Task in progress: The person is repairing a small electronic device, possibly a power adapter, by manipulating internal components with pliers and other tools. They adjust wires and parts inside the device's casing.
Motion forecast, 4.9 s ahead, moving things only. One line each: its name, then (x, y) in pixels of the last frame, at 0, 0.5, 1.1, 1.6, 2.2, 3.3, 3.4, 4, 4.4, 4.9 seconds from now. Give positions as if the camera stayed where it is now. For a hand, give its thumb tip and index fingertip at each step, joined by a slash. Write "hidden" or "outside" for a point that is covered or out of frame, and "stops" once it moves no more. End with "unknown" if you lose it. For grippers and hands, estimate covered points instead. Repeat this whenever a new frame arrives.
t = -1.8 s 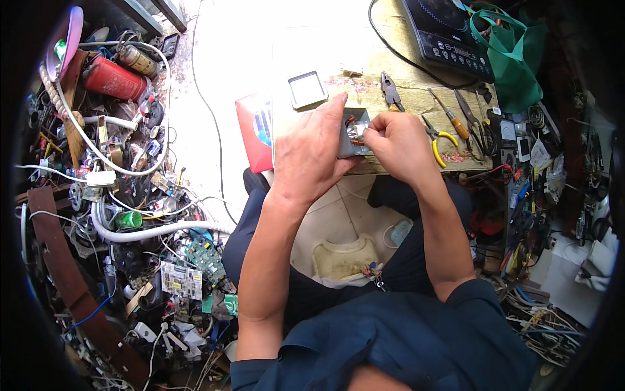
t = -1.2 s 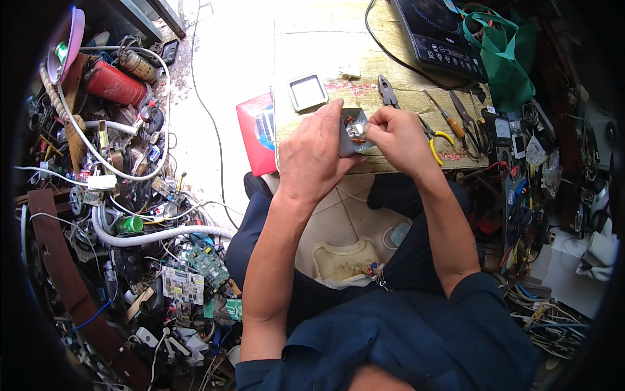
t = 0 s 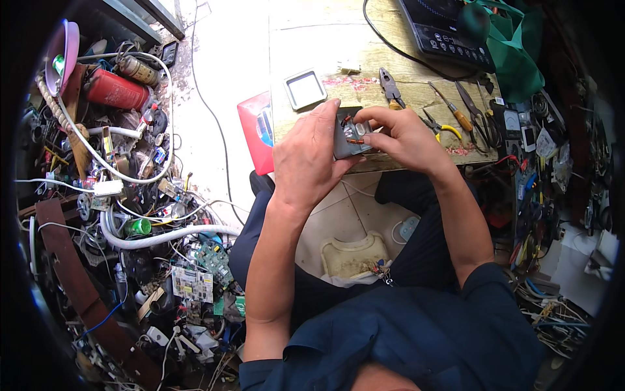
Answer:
gray metal device with copper coils: (341, 134) (342, 134) (342, 135) (340, 137) (339, 136) (344, 145) (344, 145) (349, 146) stops
yellow needle-nose pliers: (438, 128) (438, 128) (438, 128) (438, 128) (438, 128) (437, 117) (427, 119) (368, 110) (350, 90) (345, 86)
small white and metal terminal component: (358, 130) (361, 132) (360, 132) (367, 131) (415, 93) (409, 94) stops
left hand: (355, 159)/(333, 99) (354, 158)/(336, 99) (353, 160)/(336, 101) (351, 161)/(337, 100) (335, 157)/(331, 104) (348, 165)/(333, 111) (349, 167)/(333, 113) (354, 168)/(339, 112) stops
right hand: (367, 139)/(355, 123) (368, 139)/(358, 123) (369, 139)/(362, 122) (372, 136)/(363, 124) (421, 99)/(425, 83) (464, 145)/(459, 126) (464, 147)/(451, 132) (419, 173)/(410, 142) (426, 157)/(413, 126) (417, 150)/(399, 124)

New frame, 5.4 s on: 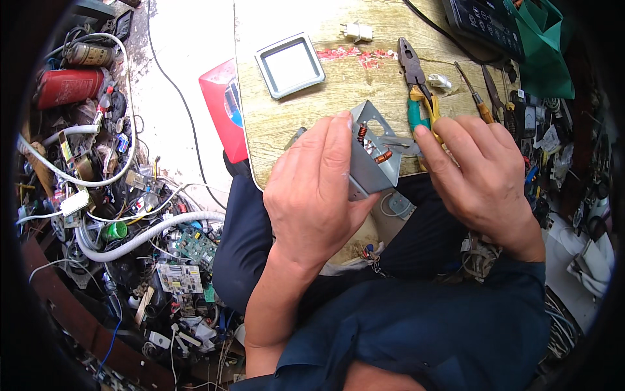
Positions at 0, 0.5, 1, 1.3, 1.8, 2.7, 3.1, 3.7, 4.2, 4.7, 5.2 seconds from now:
yellow needle-nose pliers: (414, 149) (420, 151) (416, 142) (419, 134) (422, 128) (423, 125) (423, 125) (436, 119) (436, 152) (424, 137) (417, 132)
left hand: (363, 176)/(344, 110) (369, 181)/(352, 106) (371, 170)/(356, 95) (372, 167)/(358, 95) (368, 174)/(363, 98) (366, 171)/(368, 100) (366, 172)/(367, 101) (366, 171)/(363, 100) (368, 169)/(347, 96) (377, 164)/(339, 99) (378, 161)/(335, 101)
right hand: (443, 162)/(428, 130) (448, 156)/(437, 129) (440, 147)/(430, 122) (444, 138)/(427, 113) (445, 127)/(426, 105) (442, 120)/(425, 103) (436, 119)/(426, 103) (445, 121)/(434, 100) (429, 156)/(425, 171) (428, 137)/(432, 161) (425, 132)/(435, 159)

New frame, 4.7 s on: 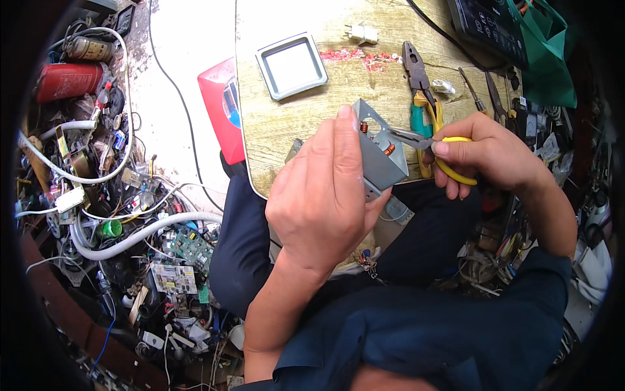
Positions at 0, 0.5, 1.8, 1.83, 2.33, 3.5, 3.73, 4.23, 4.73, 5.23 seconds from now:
gray metal device with copper coils: (369, 154) (367, 154) (367, 169) (367, 172) (357, 182) (357, 189) (356, 188) (354, 187) (349, 179) (355, 176)
yellow needle-nose pliers: (433, 146) (428, 141) (437, 128) (439, 131) (428, 149) (410, 166) (410, 167) (409, 168) (444, 163) (442, 185)
left hand: (378, 171)/(342, 103) (380, 167)/(339, 104) (364, 192)/(378, 121) (362, 194)/(377, 124) (356, 204)/(387, 131) (350, 193)/(395, 133) (351, 195)/(395, 134) (343, 202)/(401, 137) (344, 204)/(382, 131) (348, 203)/(386, 123)
right hand: (431, 144)/(434, 169) (428, 139)/(438, 167) (448, 129)/(438, 108) (449, 129)/(439, 109) (439, 136)/(422, 123) (424, 150)/(410, 141) (425, 150)/(413, 142) (423, 152)/(411, 144) (448, 163)/(430, 151) (437, 199)/(433, 175)

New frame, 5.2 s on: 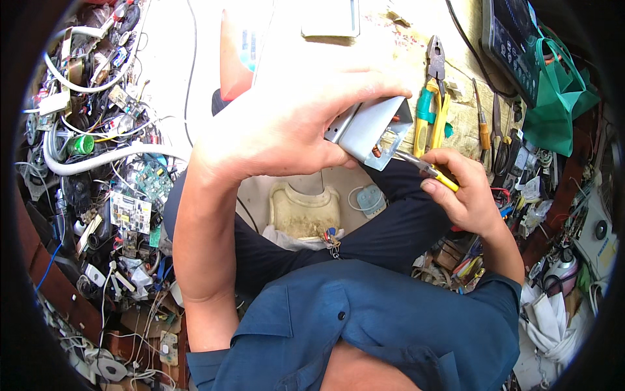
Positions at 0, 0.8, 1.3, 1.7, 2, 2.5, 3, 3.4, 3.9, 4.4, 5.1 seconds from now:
gray metal device with copper coils: (358, 127) (373, 124) (373, 124) (373, 121) (374, 121) (373, 124) (373, 126) (372, 125) (374, 108) (382, 109) (367, 115)
yellow needle-nose pliers: (432, 171) (424, 160) (416, 162) (416, 158) (419, 158) (414, 160) (413, 161) (416, 161) (438, 174) (451, 158) (444, 162)
left hand: (341, 155)/(404, 86) (354, 153)/(407, 84) (353, 150)/(408, 86) (355, 150)/(406, 85) (357, 148)/(406, 86) (356, 147)/(405, 89) (354, 146)/(403, 93) (353, 146)/(400, 93) (361, 145)/(408, 68) (364, 140)/(404, 64) (349, 141)/(394, 79)
right hand: (424, 184)/(426, 160) (431, 156)/(410, 176) (423, 158)/(402, 177) (424, 154)/(401, 173) (423, 154)/(409, 181) (419, 158)/(401, 175) (420, 157)/(403, 178) (426, 158)/(406, 176) (433, 189)/(425, 169) (441, 167)/(453, 141) (439, 171)/(451, 144)

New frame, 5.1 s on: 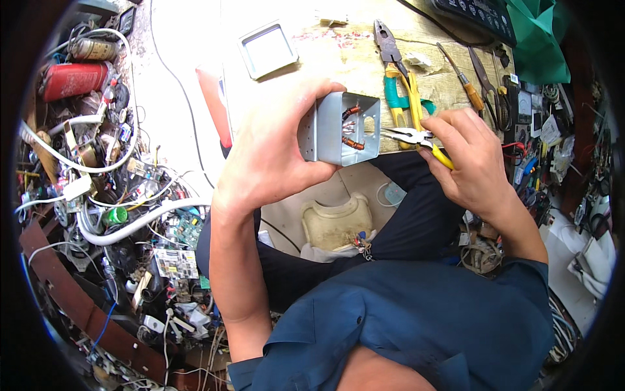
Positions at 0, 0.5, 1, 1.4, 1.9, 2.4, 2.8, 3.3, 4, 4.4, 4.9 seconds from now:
gray metal device with copper coils: (330, 128) (330, 134) (331, 122) (334, 119) (329, 122) (330, 121) (332, 120) (333, 120) (329, 124) (328, 124) (334, 115)
yellow needle-nose pliers: (429, 143) (413, 145) (404, 117) (415, 112) (401, 117) (397, 119) (397, 119) (393, 119) (395, 117) (409, 106) (408, 158)
left hand: (325, 156)/(339, 86) (317, 160)/(344, 90) (324, 149)/(354, 76) (331, 149)/(362, 72) (334, 163)/(364, 66) (332, 162)/(368, 68) (331, 161)/(368, 68) (328, 157)/(365, 70) (331, 164)/(368, 70) (328, 162)/(367, 72) (331, 152)/(360, 76)
right hand: (429, 153)/(428, 123) (435, 146)/(421, 116) (426, 111)/(406, 91) (433, 105)/(418, 96) (422, 107)/(411, 101) (416, 113)/(411, 106) (413, 109)/(410, 106) (413, 111)/(412, 105) (414, 108)/(412, 105) (417, 109)/(415, 100) (411, 150)/(411, 177)

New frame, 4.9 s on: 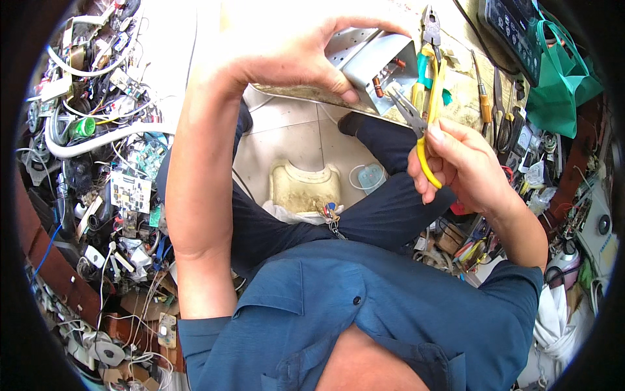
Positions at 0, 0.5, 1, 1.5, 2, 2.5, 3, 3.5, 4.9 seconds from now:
gray metal device with copper coils: (365, 64) (372, 68) (366, 78) (368, 84) (368, 85) (368, 86) (363, 81) stops
yellow needle-nose pliers: (422, 132) (417, 134) (415, 135) (412, 131) (413, 128) (414, 128) (424, 131) (429, 137) (429, 92)
left hand: (347, 99)/(406, 38) (359, 105)/(399, 35) (345, 97)/(388, 41) (348, 106)/(394, 50) (341, 105)/(386, 48) (345, 102)/(385, 48) (346, 103)/(383, 42) (356, 104)/(389, 38) (354, 105)/(385, 37)
right hand: (428, 124)/(417, 152) (427, 131)/(412, 157) (418, 132)/(409, 154) (415, 129)/(408, 151) (414, 127)/(411, 153) (416, 127)/(414, 154) (425, 136)/(423, 155) (424, 146)/(428, 152) (444, 112)/(451, 105)

